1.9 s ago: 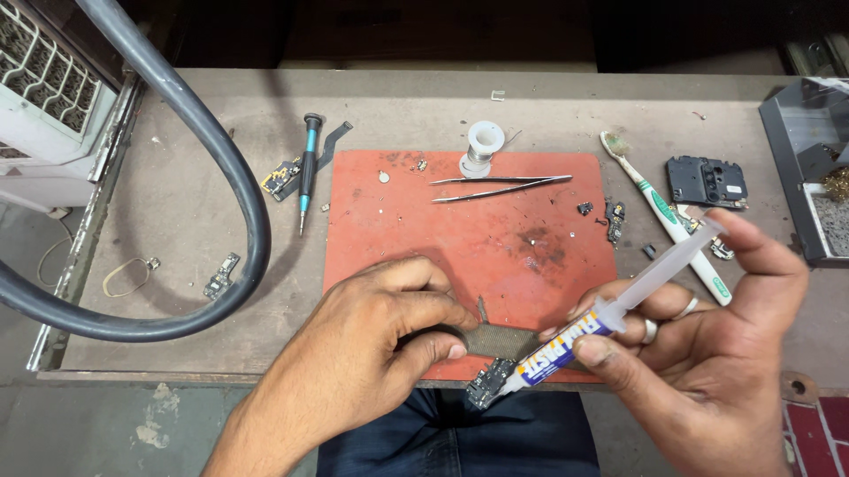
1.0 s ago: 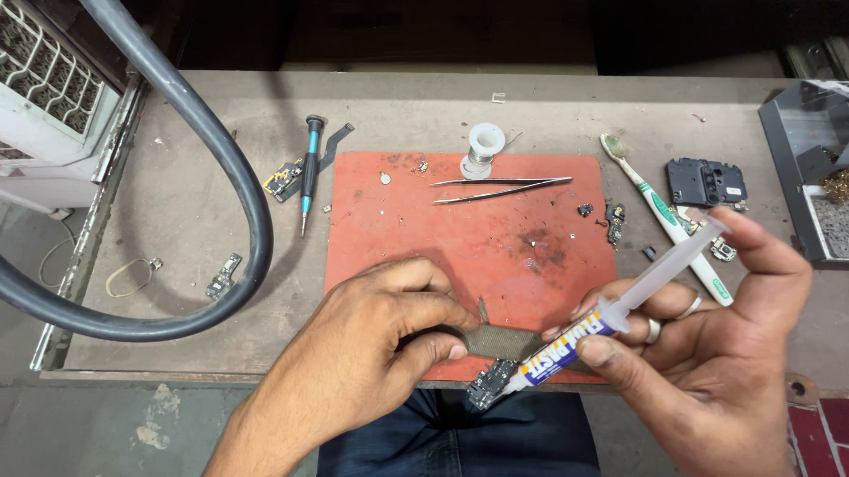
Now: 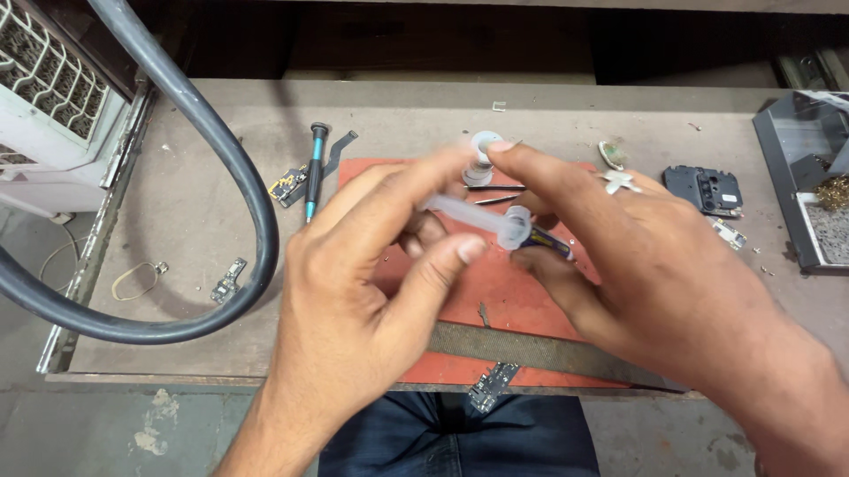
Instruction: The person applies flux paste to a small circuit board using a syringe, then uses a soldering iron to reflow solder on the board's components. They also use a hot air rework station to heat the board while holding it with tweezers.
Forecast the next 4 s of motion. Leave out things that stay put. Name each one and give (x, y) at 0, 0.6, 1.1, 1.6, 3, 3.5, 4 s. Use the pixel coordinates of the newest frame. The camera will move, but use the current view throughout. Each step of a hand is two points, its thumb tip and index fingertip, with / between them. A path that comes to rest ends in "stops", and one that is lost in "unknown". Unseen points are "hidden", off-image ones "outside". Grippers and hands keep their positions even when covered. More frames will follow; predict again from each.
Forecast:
flux paste syringe: (515, 228) (471, 239) (469, 238) (457, 183) stops
metal tweezers: (501, 193) (501, 193) (507, 196) (611, 173) (592, 222) (573, 149) (584, 146)
left hand: (471, 237)/(459, 149) (421, 236)/(428, 216) (444, 226)/(449, 189) (199, 68)/(180, 18) outside unknown
right hand: (526, 263)/(500, 144) (542, 247)/(541, 211) (555, 198)/(565, 196) (658, 186)/(671, 185) (670, 245)/(673, 245) (653, 180)/(657, 178) (664, 175)/(670, 174)

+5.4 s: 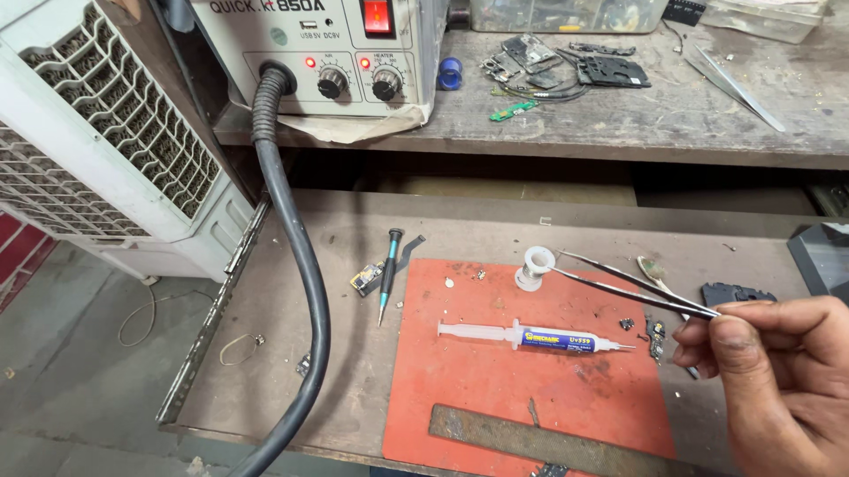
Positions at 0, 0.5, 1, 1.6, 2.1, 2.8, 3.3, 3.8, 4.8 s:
metal tweezers: (642, 290) (692, 289) (691, 335) (678, 367) (674, 380) (677, 377) (680, 377) (686, 366) (690, 420)
left hand: (143, 86)/(147, 73) (286, 341)/(289, 311) outside/(426, 462) outside outside outside outside outside outside
right hand: (730, 322)/(739, 317) (806, 298)/(796, 290) (731, 317)/(743, 313) (685, 370)/(713, 328) (703, 377)/(685, 362) (648, 392)/(650, 360) (646, 392)/(652, 359) (655, 377)/(663, 349) (656, 430)/(670, 399)

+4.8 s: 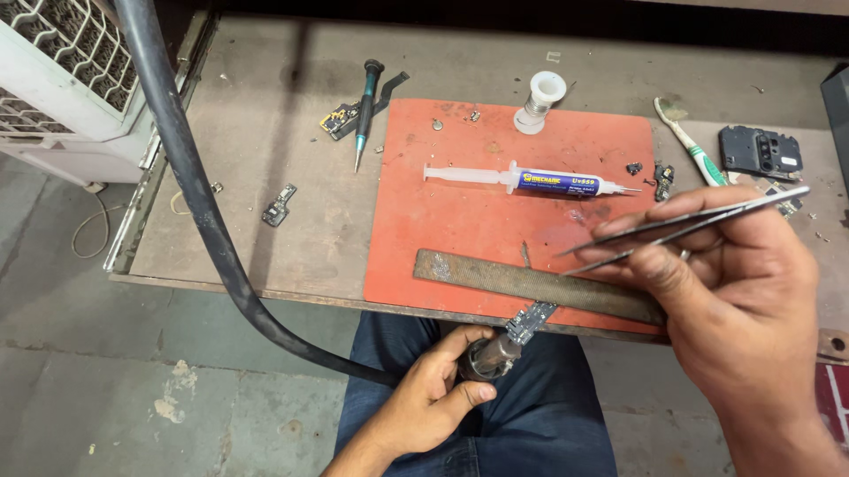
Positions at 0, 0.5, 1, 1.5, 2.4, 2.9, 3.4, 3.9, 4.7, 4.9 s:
metal tweezers: (683, 227) (668, 276) (665, 284) (665, 279) (660, 277) (656, 279) (659, 278) (657, 276) (648, 287) (640, 291)
hot air gun with black hose: (483, 360) (483, 360) (482, 357) (480, 352) (479, 360) (472, 362) (461, 380) (399, 431) (362, 379) (356, 368)
left hand: (493, 391)/(498, 338) (493, 392)/(500, 339) (492, 389)/(499, 336) (489, 384)/(497, 335) (486, 390)/(494, 337) (480, 393)/(487, 340) (469, 414)/(480, 358) (401, 431)/(406, 380) (404, 379)/(415, 319) (394, 376)/(414, 310)
right hand: (647, 242)/(664, 211) (633, 298)/(645, 266) (627, 305)/(639, 274) (632, 298)/(644, 273) (631, 297)/(643, 271) (625, 302)/(640, 271) (626, 302)/(641, 271) (626, 302)/(640, 270) (616, 308)/(626, 280) (609, 312)/(619, 286)

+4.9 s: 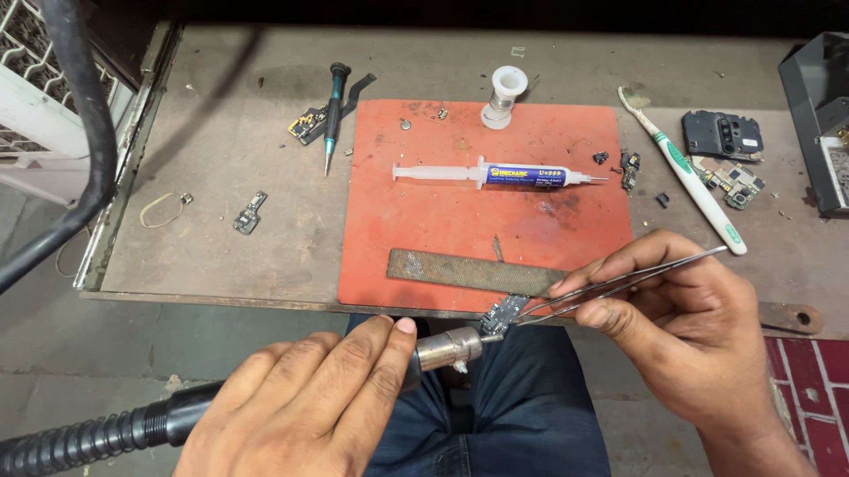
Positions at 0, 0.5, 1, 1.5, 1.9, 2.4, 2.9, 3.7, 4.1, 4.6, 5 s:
metal tweezers: (620, 284) (615, 285) (613, 294) (608, 301) (607, 304) (612, 298) stops
hot air gun with black hose: (332, 380) (322, 372) (312, 365) (310, 361) (323, 358) (323, 356) (307, 357) (309, 354) stops
left hand: (372, 386)/(389, 317) (378, 388)/(395, 319) (382, 385)/(398, 318) (381, 390)/(400, 318) (386, 388)/(409, 314) (387, 388)/(410, 313) (375, 390)/(399, 313) (382, 385)/(405, 308) stops
right hand: (590, 306)/(599, 279) (584, 309)/(593, 285) (582, 317)/(588, 292) stops

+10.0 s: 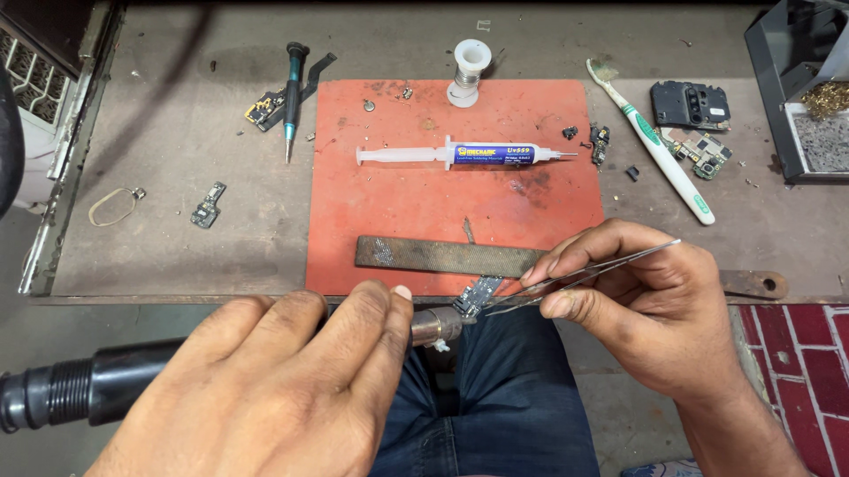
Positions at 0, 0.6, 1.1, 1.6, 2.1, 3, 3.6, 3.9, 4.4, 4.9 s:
left hand: (354, 389)/(376, 299) (355, 373)/(373, 294) (356, 380)/(375, 298) (355, 377)/(374, 295) (353, 373)/(371, 299) (353, 369)/(367, 298) (351, 370)/(369, 295) (352, 364)/(366, 293) (355, 371)/(370, 297) (355, 364)/(370, 292)

